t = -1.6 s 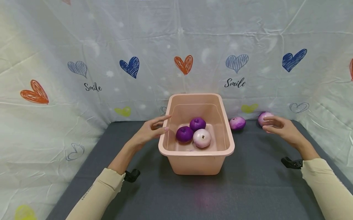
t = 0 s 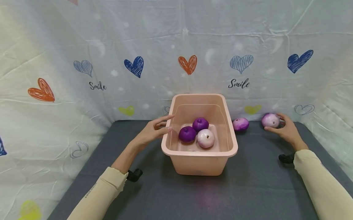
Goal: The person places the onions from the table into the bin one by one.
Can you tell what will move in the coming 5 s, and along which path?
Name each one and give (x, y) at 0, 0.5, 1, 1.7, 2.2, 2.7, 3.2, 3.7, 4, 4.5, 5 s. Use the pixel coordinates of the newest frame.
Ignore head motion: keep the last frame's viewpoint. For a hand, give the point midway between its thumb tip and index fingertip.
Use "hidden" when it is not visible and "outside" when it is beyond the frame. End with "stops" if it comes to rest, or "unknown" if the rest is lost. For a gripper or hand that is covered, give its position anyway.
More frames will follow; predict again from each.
purple and white onion: (270, 121) (269, 121) (273, 121) (274, 122) (269, 116) (257, 111) (239, 104) (222, 105) (218, 106) (214, 148) (214, 148)
right hand: (257, 120) (253, 119) (258, 119) (261, 120) (255, 114) (244, 109) (226, 104) (210, 104) (206, 106) (215, 107) (232, 116)

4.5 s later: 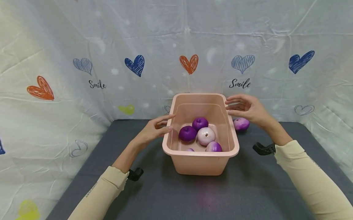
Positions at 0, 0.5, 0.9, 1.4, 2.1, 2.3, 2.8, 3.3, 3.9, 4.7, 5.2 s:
flat purple onion: (241, 124) (241, 124) (241, 124) (241, 124) (241, 124) (241, 124) (244, 125) (257, 126) (260, 121) (235, 110) (219, 111)
right hand: (216, 107) (233, 116) (240, 121) (239, 124) (232, 122) (229, 122) (231, 123) (245, 123) (248, 119) (226, 108) (211, 109)

